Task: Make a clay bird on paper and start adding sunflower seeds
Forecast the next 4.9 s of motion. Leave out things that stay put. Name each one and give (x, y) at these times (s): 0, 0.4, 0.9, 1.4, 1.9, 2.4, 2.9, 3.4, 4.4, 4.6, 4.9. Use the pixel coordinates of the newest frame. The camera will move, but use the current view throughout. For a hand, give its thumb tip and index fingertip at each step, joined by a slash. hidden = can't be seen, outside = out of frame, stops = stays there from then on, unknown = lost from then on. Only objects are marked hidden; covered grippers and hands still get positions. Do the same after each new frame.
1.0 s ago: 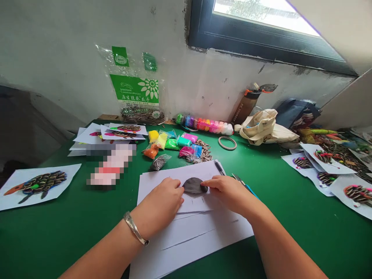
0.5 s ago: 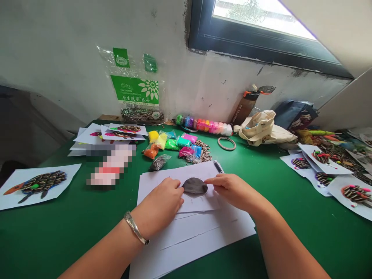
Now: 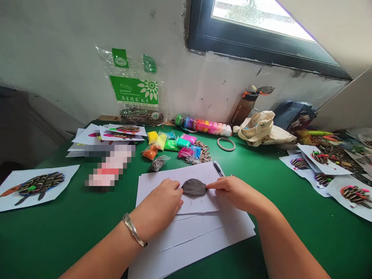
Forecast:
right hand: (219, 189)/(204, 188) (217, 189)/(203, 186) (215, 201)/(197, 197) (207, 205)/(191, 199) (212, 204)/(195, 198) (220, 196)/(202, 190) (217, 200)/(201, 197) (216, 206)/(200, 199) (221, 198)/(205, 192) (223, 200)/(205, 194) (223, 194)/(204, 188)

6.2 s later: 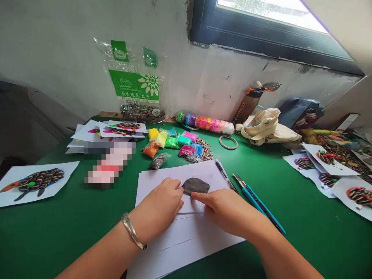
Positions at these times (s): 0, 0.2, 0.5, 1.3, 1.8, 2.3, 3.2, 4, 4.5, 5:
right hand: (210, 206)/(192, 197) (209, 206)/(192, 198) (209, 203)/(190, 192) (204, 208)/(185, 197) (202, 206)/(184, 193) (202, 206)/(182, 192) (202, 201)/(185, 185) (202, 193)/(189, 182) (205, 192)/(191, 179) (208, 191)/(194, 179)

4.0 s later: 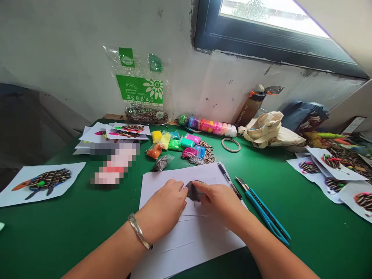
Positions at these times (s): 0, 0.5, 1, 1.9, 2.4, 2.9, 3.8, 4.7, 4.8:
left hand: (183, 201)/(186, 201) (183, 200)/(186, 199) (183, 200)/(187, 200) (183, 201)/(186, 200) (183, 200)/(187, 199) (183, 200)/(187, 200) (184, 201)/(186, 200) (186, 203)/(190, 195) (186, 203)/(190, 196)
right hand: (206, 195)/(192, 184) (208, 194)/(194, 181) (211, 193)/(197, 181) (215, 196)/(200, 184) (221, 198)/(203, 183) (218, 195)/(201, 182) (222, 189)/(206, 179) (222, 201)/(201, 190) (224, 200)/(203, 189)

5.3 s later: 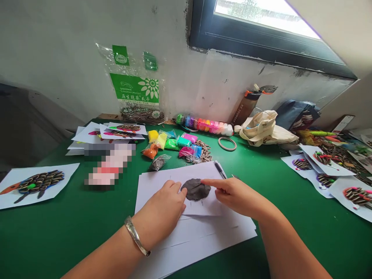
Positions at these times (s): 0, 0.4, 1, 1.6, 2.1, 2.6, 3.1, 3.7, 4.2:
right hand: (220, 193)/(201, 184) (220, 194)/(201, 185) (207, 179)/(203, 180) (206, 180)/(207, 185) (206, 179)/(208, 185) (214, 189)/(202, 189) (216, 189)/(203, 191) (218, 191)/(203, 192) (218, 191)/(206, 196)

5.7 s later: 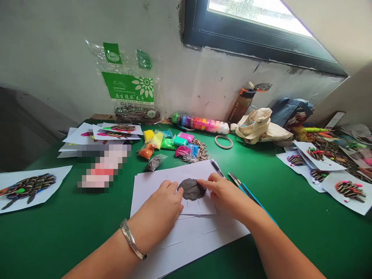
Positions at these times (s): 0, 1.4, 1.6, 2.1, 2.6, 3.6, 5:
right hand: (216, 191)/(196, 182) (208, 187)/(189, 180) (208, 187)/(190, 182) (203, 186)/(188, 182) (205, 187)/(189, 182) (201, 188)/(185, 181) (207, 204)/(192, 209)

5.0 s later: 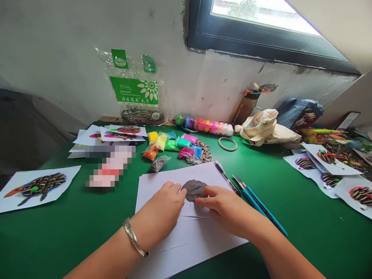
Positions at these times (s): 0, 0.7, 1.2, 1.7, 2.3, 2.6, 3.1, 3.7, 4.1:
left hand: (182, 201)/(187, 201) (181, 206)/(188, 204) (182, 202)/(185, 206) (175, 196)/(173, 207) (176, 199)/(175, 207) (177, 199)/(176, 206) (175, 201)/(175, 207) (176, 204)/(174, 214) (178, 207)/(177, 212)
right hand: (211, 206)/(196, 211) (205, 207)/(197, 210) (204, 205)/(194, 206) (203, 199)/(185, 193) (193, 198)/(182, 191) (192, 195)/(182, 190) (195, 196)/(181, 189) (205, 189)/(190, 184) (200, 193)/(187, 187)

